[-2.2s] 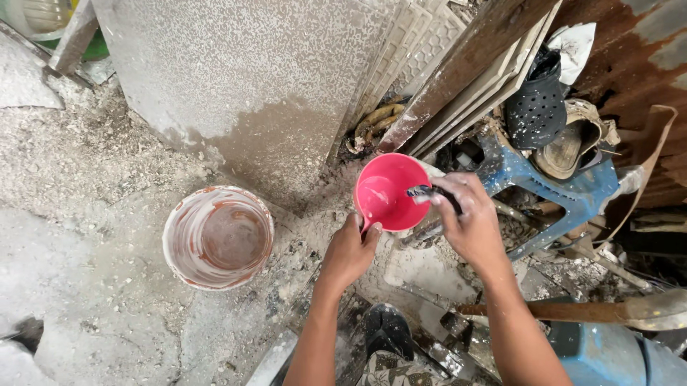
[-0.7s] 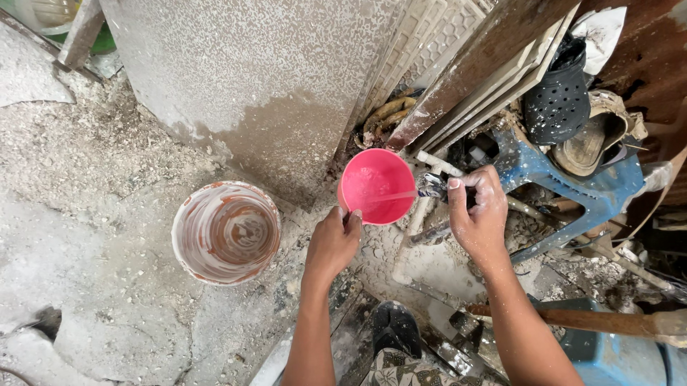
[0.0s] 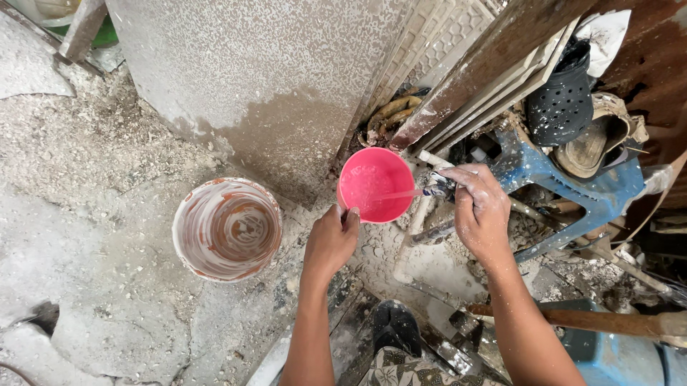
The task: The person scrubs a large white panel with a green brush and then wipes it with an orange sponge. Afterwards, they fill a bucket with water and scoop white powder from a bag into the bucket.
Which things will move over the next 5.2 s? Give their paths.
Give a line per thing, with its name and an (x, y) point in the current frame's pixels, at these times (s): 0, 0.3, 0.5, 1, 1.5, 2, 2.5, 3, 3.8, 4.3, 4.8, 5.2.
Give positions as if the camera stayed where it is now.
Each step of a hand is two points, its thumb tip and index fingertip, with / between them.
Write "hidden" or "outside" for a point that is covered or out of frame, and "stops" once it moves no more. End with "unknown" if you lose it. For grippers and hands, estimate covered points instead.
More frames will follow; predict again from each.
pink plastic water dipper: (376, 186) (375, 186) (375, 186) (373, 185) (373, 187) (373, 188) (375, 186) (330, 177) (160, 257) (164, 255) (154, 256) (150, 252)
left hand: (354, 213)/(350, 220) (355, 214)/(349, 225) (354, 215)/(349, 226) (352, 215)/(348, 226) (352, 214)/(349, 227) (353, 215)/(349, 228) (354, 214)/(348, 230) (319, 211)/(312, 226) (187, 282)/(182, 297) (192, 279)/(187, 294) (187, 280)/(180, 295) (187, 276)/(181, 290)
right hand: (465, 188)/(446, 172) (466, 186)/(446, 171) (466, 187)/(446, 172) (466, 188)/(446, 172) (466, 186)/(445, 172) (466, 189)/(443, 179) (469, 199)/(457, 212) (429, 224)/(419, 249) (286, 239)/(281, 241) (290, 240)/(286, 241) (291, 238)/(288, 240) (297, 234)/(293, 238)

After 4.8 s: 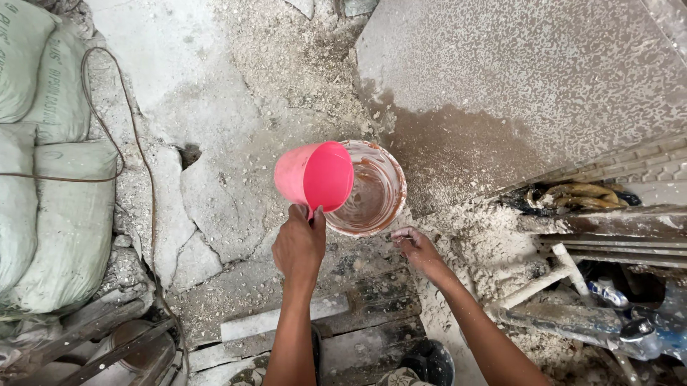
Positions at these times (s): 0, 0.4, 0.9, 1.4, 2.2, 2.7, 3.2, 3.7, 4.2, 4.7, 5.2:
pink plastic water dipper: (315, 177) (314, 172) (312, 177) (323, 168) (369, 159) outside outside stops
plaster-stained orange bucket: (364, 190) (364, 190) (364, 190) (364, 190) (364, 190) (364, 190) (364, 190) (360, 188) (356, 200) (289, 329) hidden
left hand: (320, 211)/(306, 218) (321, 208)/(308, 214) (323, 214)/(313, 216) (330, 212)/(322, 206) (363, 209)/(364, 191) (619, 79)/outside outside (335, 164)/(312, 151) (323, 192)/(317, 192) (96, 375)/(122, 369) unknown
right hand: (396, 236)/(390, 235) (403, 237)/(395, 237) (407, 235)/(400, 237) (414, 235)/(405, 235) (455, 239)/(444, 238) (489, 286)/(475, 280) (482, 285)/(469, 279) (425, 216)/(422, 212) (388, 194)/(396, 210) (450, 285)/(433, 264) unknown

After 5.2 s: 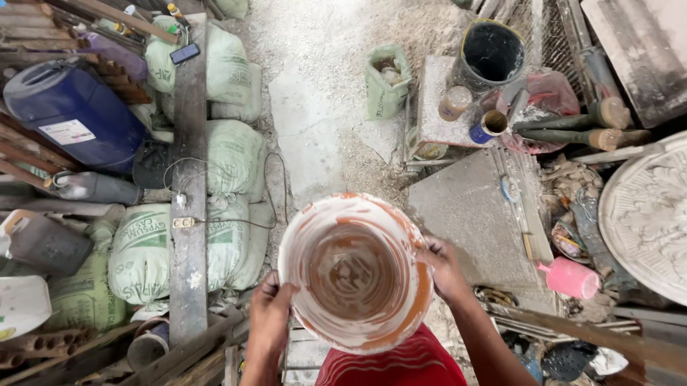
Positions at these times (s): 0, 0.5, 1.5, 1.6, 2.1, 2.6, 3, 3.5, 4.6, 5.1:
plaster-stained orange bucket: (355, 272) (347, 104) outside outside outside outside outside outside outside outside
left hand: (294, 285)/(297, 284) (295, 111)/(296, 111) outside outside outside outside outside outside outside outside
right hand: (416, 251)/(407, 247) (397, 102)/(389, 97) outside outside outside outside outside outside outside outside

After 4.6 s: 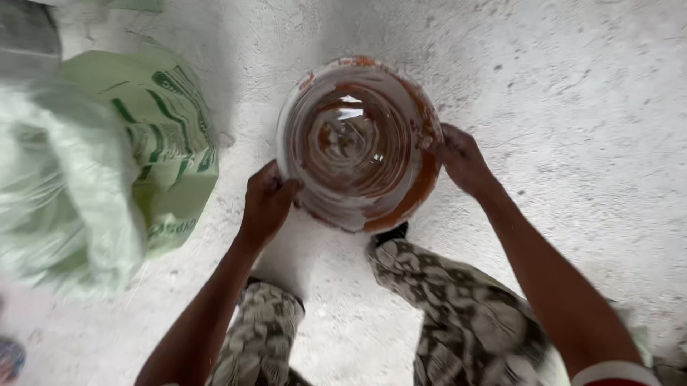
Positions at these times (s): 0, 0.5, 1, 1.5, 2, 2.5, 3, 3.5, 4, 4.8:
plaster-stained orange bucket: (360, 145) (356, 111) (301, 151) stops
open light green gypsum bag: (102, 172) (102, 172) (102, 172) (140, 168) (150, 199) (144, 214) (177, 204) (202, 187) (199, 160) (190, 182)
handful of white powder: hidden hidden hidden hidden hidden hidden (247, 161) (267, 162) (367, 106) (339, 144)
left hand: (302, 180)/(307, 173) (309, 137)/(306, 131) (8, 195)/outside (11, 170)/outside (93, 195)/(59, 176) (96, 193)/(77, 176) (108, 170)/(59, 144) (172, 181)/(173, 152) (164, 151)/(155, 103) (142, 188)/(79, 145)
right hand: (429, 139)/(420, 137) (408, 97)/(406, 93) (127, 181)/(103, 163) (227, 172)/(261, 171) (224, 176)/(224, 157) (196, 145)/(192, 138) (244, 173)/(239, 174) (247, 170)/(237, 162) (350, 85)/(344, 73) (319, 113)/(312, 81)

